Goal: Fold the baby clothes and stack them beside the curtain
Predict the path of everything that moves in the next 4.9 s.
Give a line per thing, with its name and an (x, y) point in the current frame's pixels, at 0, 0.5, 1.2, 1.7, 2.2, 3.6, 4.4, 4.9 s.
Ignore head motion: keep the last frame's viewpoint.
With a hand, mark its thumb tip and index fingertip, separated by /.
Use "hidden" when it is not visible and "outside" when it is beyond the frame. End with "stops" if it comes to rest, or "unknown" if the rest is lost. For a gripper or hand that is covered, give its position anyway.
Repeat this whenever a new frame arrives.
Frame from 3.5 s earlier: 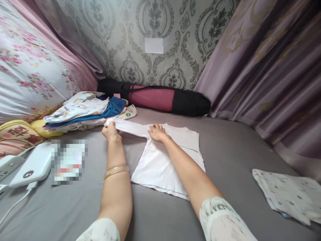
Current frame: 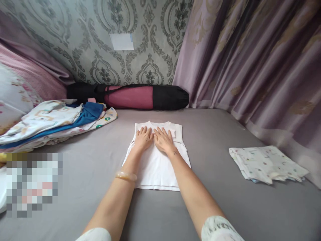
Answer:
white baby shirt: (156, 155) (157, 154) (158, 154) (157, 155) (158, 153) (157, 158) (157, 142) (159, 136)
left hand: (153, 133)/(151, 128) (149, 131)/(146, 127) (149, 130)/(144, 125) (156, 134)/(152, 128) (154, 140)/(151, 131) (115, 185)/(125, 184) (129, 137)/(130, 138) (135, 127)/(136, 126)
right hand: (155, 135)/(154, 129) (160, 133)/(161, 127) (167, 130)/(170, 124) (161, 133)/(162, 127) (161, 139)/(162, 131) (196, 186)/(188, 188) (188, 138)/(186, 137) (183, 128)/(183, 127)

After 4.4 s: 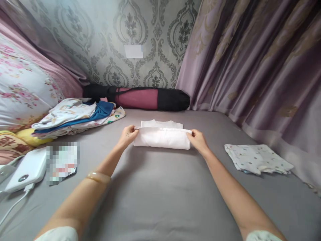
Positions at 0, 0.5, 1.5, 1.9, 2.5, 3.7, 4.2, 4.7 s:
left hand: (138, 130)/(138, 132) (142, 123)/(143, 123) (144, 122)/(143, 122) (143, 122)/(140, 122) (159, 129)/(158, 124) (149, 127)/(145, 123) (152, 125)/(147, 120) (154, 127)/(149, 123)
right hand: (188, 133)/(187, 134) (184, 126)/(184, 126) (182, 125)/(183, 126) (184, 125)/(184, 127) (161, 130)/(159, 125) (175, 130)/(178, 125) (175, 127)/(177, 122) (171, 128)/(174, 124)

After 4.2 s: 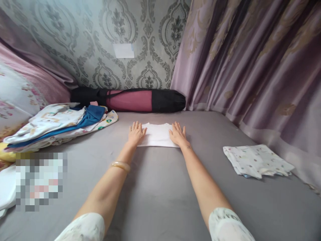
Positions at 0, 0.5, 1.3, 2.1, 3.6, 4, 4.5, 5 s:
left hand: (146, 128)/(141, 124) (149, 131)/(144, 127) (152, 132)/(147, 128) (155, 134)/(153, 129) (137, 127)/(140, 123) (135, 127)/(138, 122) (130, 126)/(132, 122) (128, 126)/(130, 122)
right hand: (170, 130)/(172, 124) (167, 131)/(170, 127) (163, 132)/(165, 127) (160, 133)/(161, 128) (148, 131)/(151, 126) (143, 131)/(147, 126) (139, 132)/(142, 126) (132, 134)/(134, 127)

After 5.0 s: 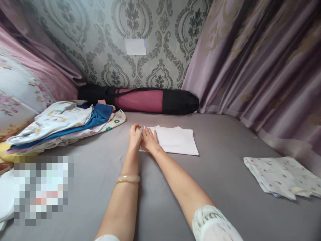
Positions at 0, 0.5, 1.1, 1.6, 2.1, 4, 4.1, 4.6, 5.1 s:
white baby shirt: (170, 140) (168, 140) (167, 140) (167, 140) (168, 140) (166, 139) (167, 139) (172, 131) (174, 158)
left hand: (137, 128)/(140, 124) (157, 128)/(161, 124) (162, 133)/(159, 128) (159, 134)/(156, 130) (168, 139)/(164, 133) unknown
right hand: (141, 138)/(143, 129) (166, 131)/(169, 125) (172, 132)/(174, 128) (175, 134)/(178, 129) (171, 137)/(172, 130) (186, 132)/(184, 130) (186, 131)/(184, 129) (198, 126)/(197, 124) (208, 166)/(200, 165)

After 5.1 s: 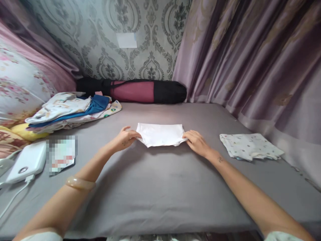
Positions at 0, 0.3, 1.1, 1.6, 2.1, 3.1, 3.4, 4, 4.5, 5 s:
left hand: (135, 137)/(142, 138) (132, 147)/(142, 145) (159, 133)/(159, 127) (158, 132)/(159, 127) (160, 135)/(159, 129) (156, 134)/(150, 127) (151, 132)/(145, 127) (147, 130)/(143, 126) (143, 132)/(146, 129) (138, 131)/(144, 127)
right hand: (188, 139)/(182, 139) (191, 147)/(181, 146) (161, 135)/(159, 127) (161, 134)/(159, 127) (163, 135)/(161, 128) (168, 134)/(167, 128) (170, 133)/(172, 127) (175, 131)/(178, 126) (163, 131)/(164, 126) (153, 132)/(155, 126)

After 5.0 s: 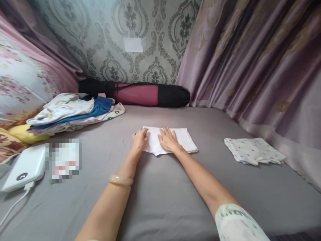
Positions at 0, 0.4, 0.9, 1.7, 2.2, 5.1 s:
white baby shirt: (167, 141) (167, 141) (166, 140) (167, 140) (167, 141) (231, 144)
left hand: (144, 135)/(149, 130) (143, 134)/(147, 129) (139, 134)/(143, 128) (135, 132)/(138, 126) (149, 133)/(151, 129) (208, 133)/(204, 136)
right hand: (159, 135)/(161, 130) (155, 135)/(157, 129) (150, 135)/(152, 129) (139, 135)/(141, 129) (158, 134)/(159, 129) unknown

